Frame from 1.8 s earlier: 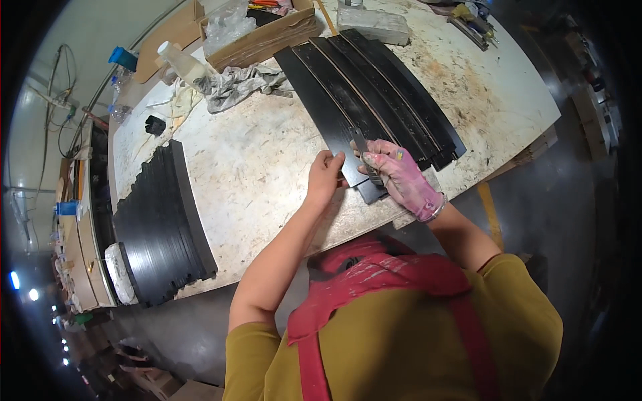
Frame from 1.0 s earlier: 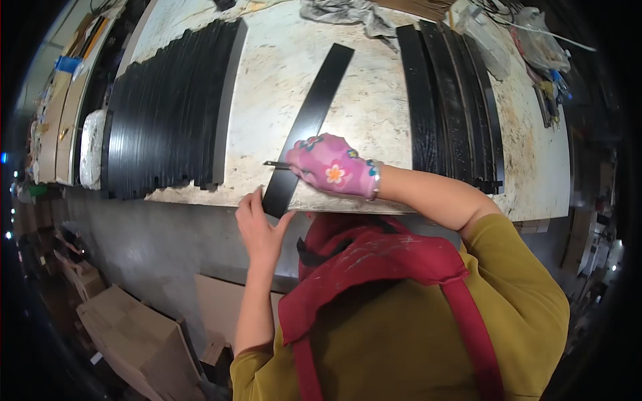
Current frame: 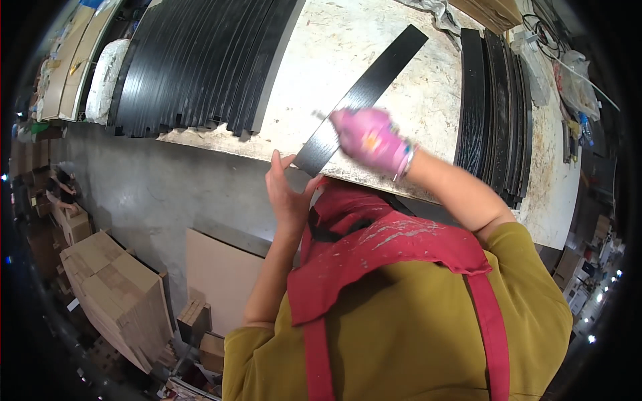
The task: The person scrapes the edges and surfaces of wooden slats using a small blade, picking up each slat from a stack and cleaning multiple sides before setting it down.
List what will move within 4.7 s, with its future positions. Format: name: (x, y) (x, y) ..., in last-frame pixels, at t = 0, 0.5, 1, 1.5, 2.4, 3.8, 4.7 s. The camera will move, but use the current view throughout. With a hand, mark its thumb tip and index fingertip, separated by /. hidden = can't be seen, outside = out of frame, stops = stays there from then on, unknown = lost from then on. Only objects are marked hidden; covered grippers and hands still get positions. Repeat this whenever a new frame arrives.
small metal blade: (323, 116) (427, 19) (404, 23) (386, 33) (337, 166) hidden (486, 173)
black wooden slat: (360, 97) (364, 97) (349, 104) (349, 109) (361, 103) (357, 97) (435, 84)
left hand: (316, 178)/(276, 151) (308, 181)/(296, 157) (288, 185)/(313, 190) (290, 186)/(317, 190) (308, 176)/(333, 193) (364, 99)/(364, 71) (455, 100)/(455, 105)
right hand: (342, 138)/(332, 128) (430, 29)/(432, 30) (403, 35)/(403, 39) (387, 54)/(388, 60) (358, 172)/(359, 169) (363, 204)/(362, 200) (482, 193)/(490, 190)

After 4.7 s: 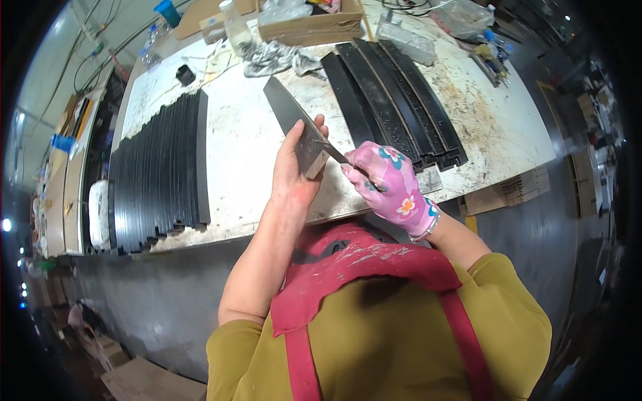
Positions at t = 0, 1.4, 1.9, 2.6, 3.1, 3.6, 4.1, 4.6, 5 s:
small metal blade: (335, 153) (343, 177) (328, 145) (310, 107) (298, 107) (275, 161) (278, 142) (266, 128) (259, 180)
black wooden slat: (294, 120) (238, 132) (207, 150) stops
black wooden slat: (347, 102) (347, 102) (347, 102) (286, 146) (276, 157) (279, 159) (273, 180) stops
left hand: (298, 123)/(309, 124) (230, 181)/(222, 180) (307, 157)/(287, 141) (265, 211)/(243, 185) (263, 226)/(229, 205) (262, 230)/(233, 207) (255, 266)/(240, 243) (255, 260)/(275, 257) (256, 258)/(284, 257)
right hand: (347, 169)/(350, 162) (351, 187)/(354, 186) (387, 154)/(388, 157) (321, 114)/(326, 113) (298, 124)/(303, 128) (286, 161)/(290, 165) (302, 122)/(302, 127) (277, 135)/(282, 139) (271, 164)/(280, 168)

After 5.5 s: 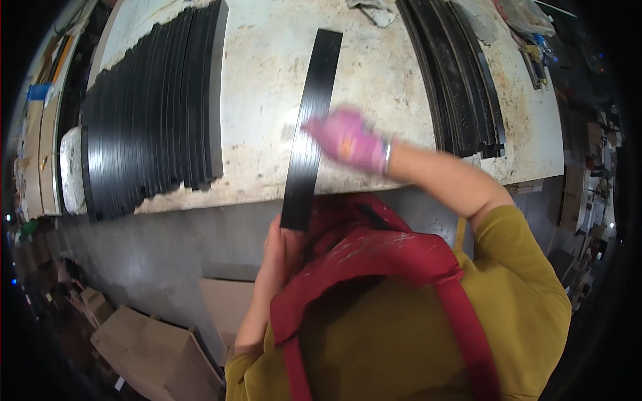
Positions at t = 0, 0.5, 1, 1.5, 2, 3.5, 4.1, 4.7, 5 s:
small metal blade: (292, 131) (367, 145) (467, 172) (446, 149) hidden (435, 146) (393, 164) (465, 145) (493, 139)
black wooden slat: (309, 125) (317, 123) (403, 102) (398, 87) (378, 91) (311, 84) (236, 80) (224, 87) (224, 87)
black wooden slat: hidden hidden hidden hidden hidden (444, 79) (444, 79) (444, 79) (431, 73)
left hand: (282, 213)/(300, 205) (291, 206)/(316, 201) (412, 118)/(426, 113) (409, 102)/(424, 99) (399, 107)/(414, 103) (309, 164)/(290, 163) (231, 156)/(219, 154) (415, 93)/(405, 96) (410, 77)/(402, 85)
right hand: (315, 151)/(316, 147) (331, 186)/(332, 181) (467, 189)/(471, 180) (447, 176)/(450, 167) (441, 175)/(441, 170) (439, 163)/(441, 162) (402, 177)/(403, 175) (468, 145)/(467, 149) (487, 151)/(488, 158)

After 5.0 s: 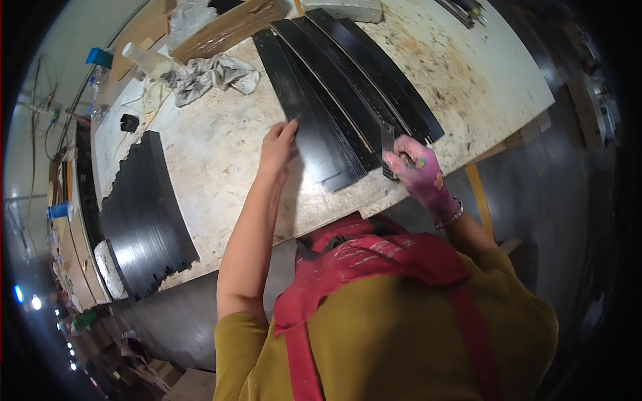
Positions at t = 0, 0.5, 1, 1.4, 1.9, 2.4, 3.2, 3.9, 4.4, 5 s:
small metal blade: (387, 139) (248, 177) (227, 113) (223, 144) (221, 184) (221, 223) (199, 203) (195, 211) (231, 205) (232, 196)
black wooden slat: (299, 112) (227, 195) (226, 198) (227, 198) (225, 202) (217, 215) (233, 211) (230, 219) (229, 206) (234, 197)
left hand: (293, 122)/(296, 130) (224, 234)/(213, 225) (247, 267)/(223, 255) (246, 267)/(223, 255) (251, 271)/(217, 262) (252, 266)/(213, 265) (273, 269)/(239, 262) (273, 258)/(236, 264) (271, 257)/(231, 264) (232, 147)/(225, 139)
right hand: (384, 158)/(392, 163) (257, 188)/(267, 186) (236, 122)/(237, 120) (241, 142)/(242, 145) (242, 238)/(243, 236) (241, 239)/(240, 236) (215, 202)/(216, 199) (215, 217)/(210, 212) (251, 220)/(249, 217) (249, 197)/(246, 194)

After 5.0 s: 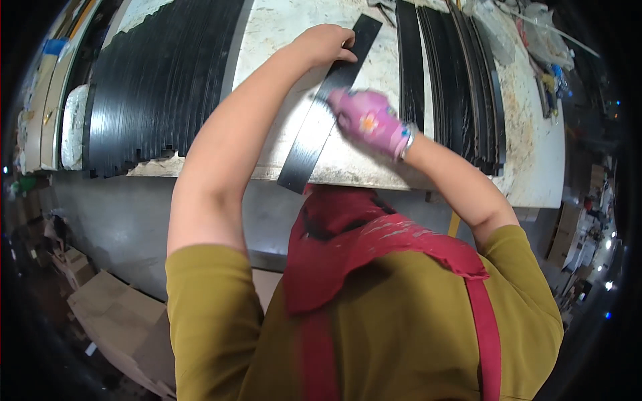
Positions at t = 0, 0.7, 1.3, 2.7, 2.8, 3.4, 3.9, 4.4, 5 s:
small metal blade: (322, 99) (350, 93) (376, 89) (318, 34) (319, 36) (328, 52) (337, 70) (397, 103) (425, 69)
black wooden slat: (326, 102) (328, 102) (347, 88) (314, 109) (316, 109) (326, 96) (320, 93) (370, 46) (303, 75)
left hand: (353, 55)/(347, 43) (353, 72)/(343, 46) (299, 143)/(284, 120) (265, 200)/(290, 201) (266, 199)/(290, 200) (275, 163)/(304, 163) (272, 153)/(283, 149) (343, 83)/(358, 93) (273, 154)/(256, 131)
right hand: (343, 114)/(340, 108) (314, 190)/(312, 178) (383, 103)/(382, 108) (346, 40)/(344, 45) (350, 48)/(349, 52) (326, 158)/(322, 148) (345, 79)/(345, 86) (401, 125)/(399, 107) (433, 87)/(433, 92)

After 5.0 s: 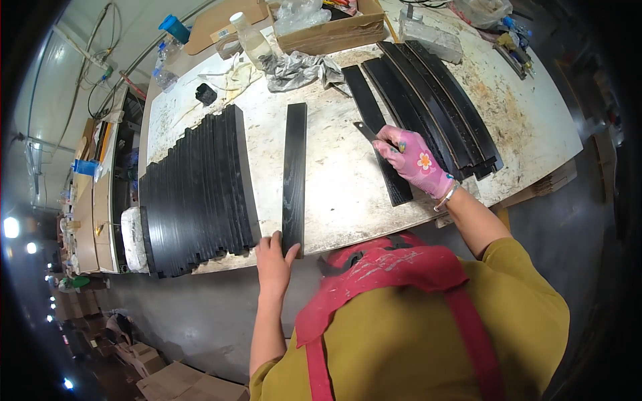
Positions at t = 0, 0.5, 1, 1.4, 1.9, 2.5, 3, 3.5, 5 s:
small metal blade: (366, 132) (380, 113) (324, 127) (370, 131) (424, 114) (369, 155) (346, 111) hidden (348, 119)
black wooden slat: (294, 175) (301, 157) (305, 194) (266, 163) (251, 173) stops
black wooden slat: (376, 125) (376, 125) (376, 125) (376, 125) (376, 125) (346, 172) (334, 187) (329, 190) (328, 200)
left hand: (296, 241)/(278, 227) (301, 199)/(280, 173) (311, 237)/(295, 208) (275, 173)/(261, 147) (362, 166)/(344, 142) (340, 245)/(310, 215) (326, 259)/(305, 243) (322, 263)/(287, 246) (321, 278)/(289, 264)
right hand: (377, 144)/(383, 145) (388, 126)/(391, 132) (351, 133)/(345, 125) (385, 138)/(383, 142) (424, 128)/(422, 133) (376, 169)/(378, 169) (360, 115)/(360, 117) (337, 190)/(339, 191) (363, 119)/(367, 120)

